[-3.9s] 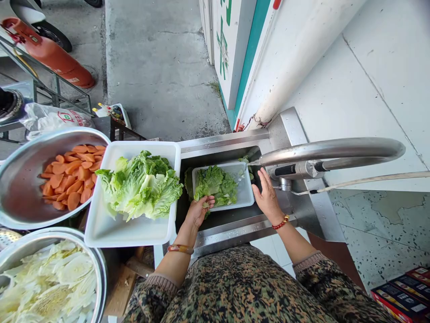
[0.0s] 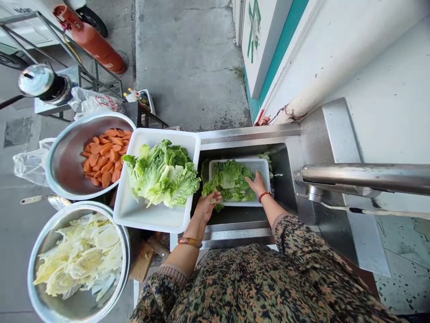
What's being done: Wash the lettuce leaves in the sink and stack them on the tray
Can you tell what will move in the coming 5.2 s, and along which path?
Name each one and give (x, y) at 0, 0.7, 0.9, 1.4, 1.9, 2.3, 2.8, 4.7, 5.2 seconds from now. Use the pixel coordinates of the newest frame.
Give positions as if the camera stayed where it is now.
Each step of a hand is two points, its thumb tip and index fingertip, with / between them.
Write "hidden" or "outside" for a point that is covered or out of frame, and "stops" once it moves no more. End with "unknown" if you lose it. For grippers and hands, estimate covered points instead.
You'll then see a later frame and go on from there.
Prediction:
bunch of green lettuce leaves: (212, 190) (213, 188) (213, 188) (219, 184) (211, 191) (216, 185) (228, 180) (246, 171) (239, 176)
left hand: (216, 192)/(216, 193) (218, 190)/(219, 191) (219, 191)/(219, 192) (224, 191)/(223, 191) (218, 193)/(218, 194) (222, 189)/(222, 189) (225, 189)/(225, 190) (241, 192)/(236, 179) (225, 185)/(222, 179)
right hand: (245, 178)/(251, 171) (258, 176)/(256, 172) unknown

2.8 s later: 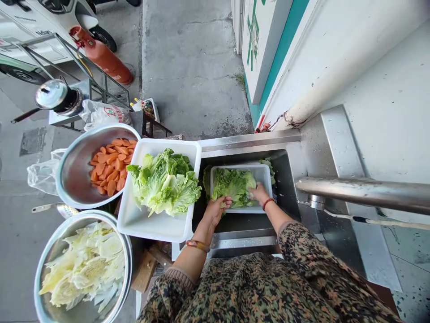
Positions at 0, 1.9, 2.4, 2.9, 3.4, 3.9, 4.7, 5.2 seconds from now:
bunch of green lettuce leaves: (230, 187) (247, 180) (242, 185) (252, 181) (259, 185) (257, 198) (188, 169) (171, 160)
left hand: (227, 195)/(226, 197) (243, 200)/(238, 186) (227, 192)/(224, 186) (225, 194)/(223, 188) (221, 198)/(219, 193) (227, 218)/(226, 204) (167, 192)/(144, 173) (168, 190)/(147, 172)
right hand: (246, 185)/(249, 182) (248, 188)/(249, 182) (248, 187)/(250, 184) (251, 190)/(253, 180) (262, 199)/(259, 185) (271, 214)/(265, 198) (169, 202)/(174, 178) (175, 174)/(168, 160)

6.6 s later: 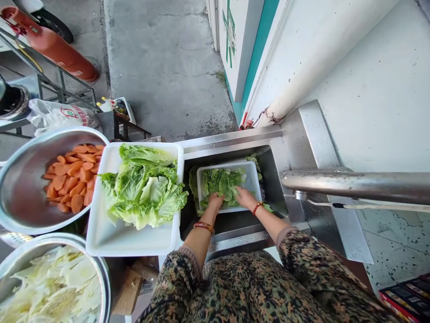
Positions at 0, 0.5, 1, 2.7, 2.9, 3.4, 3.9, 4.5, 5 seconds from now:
bunch of green lettuce leaves: (223, 184) (222, 184) (223, 187) (220, 188) (220, 188) (225, 187) (221, 192) (216, 194) (212, 196)
right hand: (236, 195)/(234, 187) (242, 185)/(243, 174) (247, 184)/(245, 180) (238, 192)/(236, 188) (242, 192)/(241, 188) (237, 188)/(236, 183) (227, 213)/(225, 198) (251, 187)/(245, 179) (243, 173)/(239, 171)

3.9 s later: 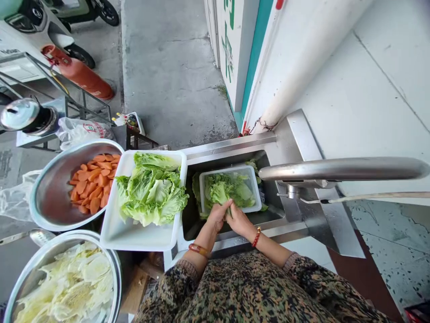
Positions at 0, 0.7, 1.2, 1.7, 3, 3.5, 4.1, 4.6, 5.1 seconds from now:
bunch of green lettuce leaves: (220, 193) (216, 195) (212, 197) (213, 198) (146, 182) (152, 179) stops
bunch of pale green lettuce leaves: hidden hidden hidden hidden hidden (232, 194) (227, 191) (217, 195) (202, 202)
right hand: (226, 213)/(225, 199) (249, 189)/(244, 182) (241, 176)/(238, 175) unknown

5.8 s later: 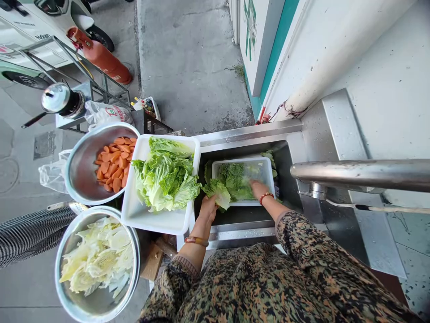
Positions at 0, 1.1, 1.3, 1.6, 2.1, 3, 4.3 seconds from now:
bunch of pale green lettuce leaves: (218, 192) (212, 192) (213, 193) (230, 198) (225, 187) stops
left hand: (219, 194)/(215, 191) (213, 192)/(209, 188) (214, 192)/(209, 189) (228, 191)/(227, 189) (230, 190)/(224, 185) (238, 187)/(229, 184) (230, 187)/(231, 185)
right hand: (247, 185)/(246, 182) (242, 197)/(240, 195) (250, 189)/(249, 188) (249, 191)/(247, 194) (247, 184)/(245, 178) (237, 196)/(241, 201) (239, 189)/(235, 191)

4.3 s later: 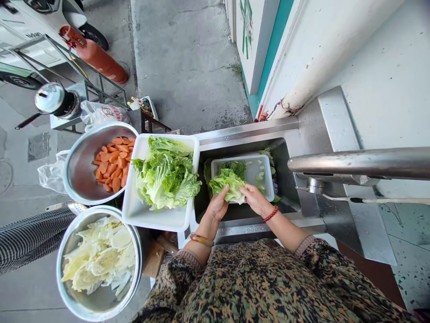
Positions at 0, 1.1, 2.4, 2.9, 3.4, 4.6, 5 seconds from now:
bunch of pale green lettuce leaves: (228, 186) (248, 179) (158, 189) (142, 175) (144, 179) stops
green lettuce leaves: (233, 168) (233, 168) (233, 168) (233, 168) (228, 179) stops
left hand: (230, 184)/(231, 183) (220, 186)/(221, 184) (160, 202)/(153, 193) (146, 186)/(123, 172) (230, 196)/(229, 191) (228, 192)/(224, 186) (227, 193)/(222, 189)
right hand: (238, 186)/(234, 188) (251, 180)/(254, 180) (223, 211)/(222, 189) (240, 183)/(240, 178) (236, 179)/(237, 180) (252, 177)/(251, 170) (243, 178)/(245, 176)

